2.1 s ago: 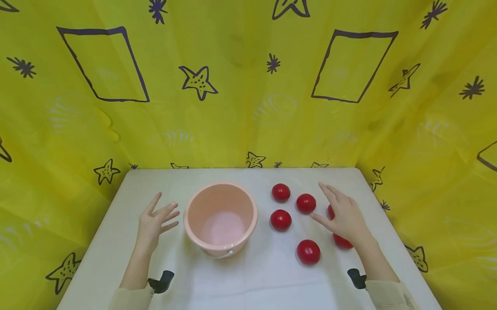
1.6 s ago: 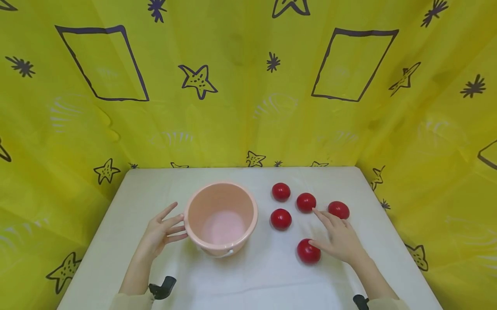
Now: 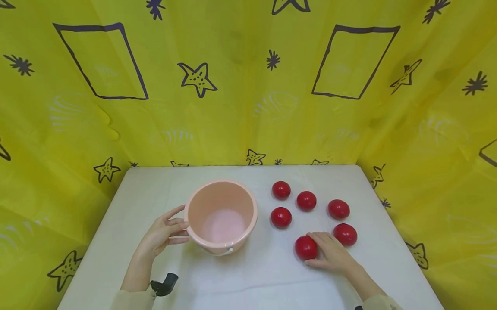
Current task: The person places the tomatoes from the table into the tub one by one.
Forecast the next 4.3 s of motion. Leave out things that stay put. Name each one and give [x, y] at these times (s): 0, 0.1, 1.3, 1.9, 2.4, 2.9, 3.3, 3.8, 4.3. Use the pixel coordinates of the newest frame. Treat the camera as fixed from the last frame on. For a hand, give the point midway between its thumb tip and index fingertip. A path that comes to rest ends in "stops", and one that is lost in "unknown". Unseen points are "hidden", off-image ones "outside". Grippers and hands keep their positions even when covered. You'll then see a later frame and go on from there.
red tomato: [306, 248] [305, 246] [243, 198] [216, 211] [209, 217] [211, 220] [212, 220] [215, 219] [219, 215]
right hand: [310, 249] [308, 246] [247, 200] [218, 213] [211, 219] [213, 221] [215, 222] [218, 219] [217, 214]

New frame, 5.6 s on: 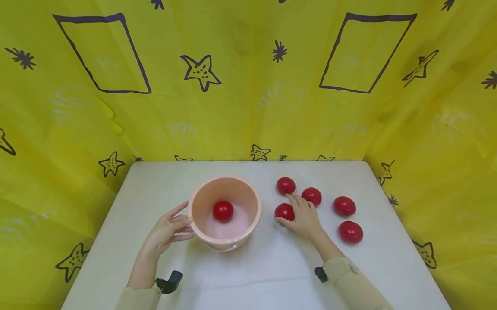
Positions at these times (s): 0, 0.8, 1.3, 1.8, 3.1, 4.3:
red tomato: [284, 214] [285, 213] [282, 203] [259, 181] [214, 221] [214, 228]
right hand: [285, 207] [289, 214] [286, 203] [263, 184] [216, 222] [215, 223]

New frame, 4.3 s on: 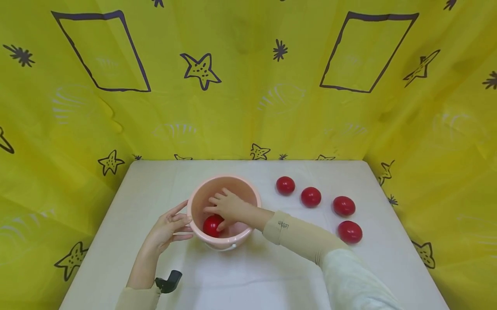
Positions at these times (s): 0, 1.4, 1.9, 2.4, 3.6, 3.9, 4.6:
red tomato: [349, 232] [349, 232] [349, 232] [349, 231] [270, 184] [244, 191] [227, 215]
right hand: [214, 222] [343, 211] [355, 233] [353, 232] [273, 186] [246, 192] [229, 219]

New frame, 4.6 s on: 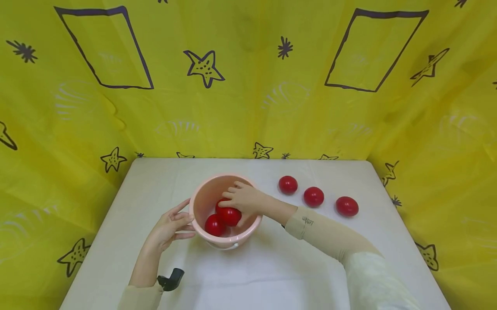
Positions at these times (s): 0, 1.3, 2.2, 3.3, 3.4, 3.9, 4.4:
red tomato: [229, 214] [241, 224] stops
red tomato: [347, 206] [347, 206] [347, 206] [346, 205] [347, 205] [341, 199] [309, 179]
right hand: [231, 218] [234, 219] [304, 178] [351, 208] [351, 209] [346, 200] [314, 180]

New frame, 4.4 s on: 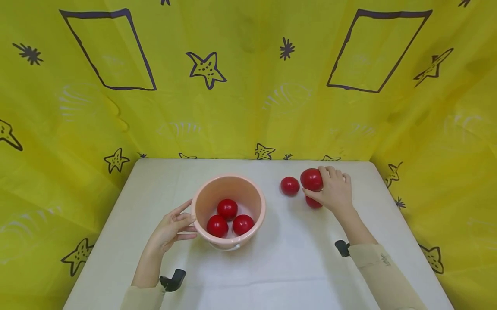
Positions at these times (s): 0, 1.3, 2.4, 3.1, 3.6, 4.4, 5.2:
red tomato: [311, 180] [217, 204] stops
red tomato: [313, 201] [313, 201] [313, 201] [313, 201] [313, 201] [312, 189] [275, 175]
right hand: [316, 181] [220, 206] [223, 192] [307, 181] [320, 198] [318, 191] [279, 177]

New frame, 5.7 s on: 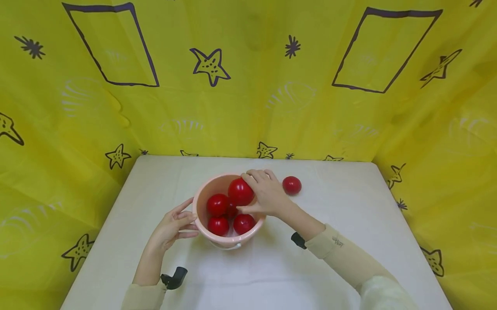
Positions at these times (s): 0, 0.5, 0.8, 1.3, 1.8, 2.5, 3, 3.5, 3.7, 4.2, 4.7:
red tomato: [241, 192] [227, 211] [224, 223] [229, 229] stops
red tomato: [292, 185] [292, 185] [292, 185] [292, 185] [292, 185] [292, 185] [292, 185] [291, 184] [291, 184] [290, 183] [284, 170]
right hand: [244, 193] [227, 212] [227, 224] [231, 231] [232, 231] [266, 165] [293, 180] [295, 186] [295, 187] [294, 185] [289, 171]

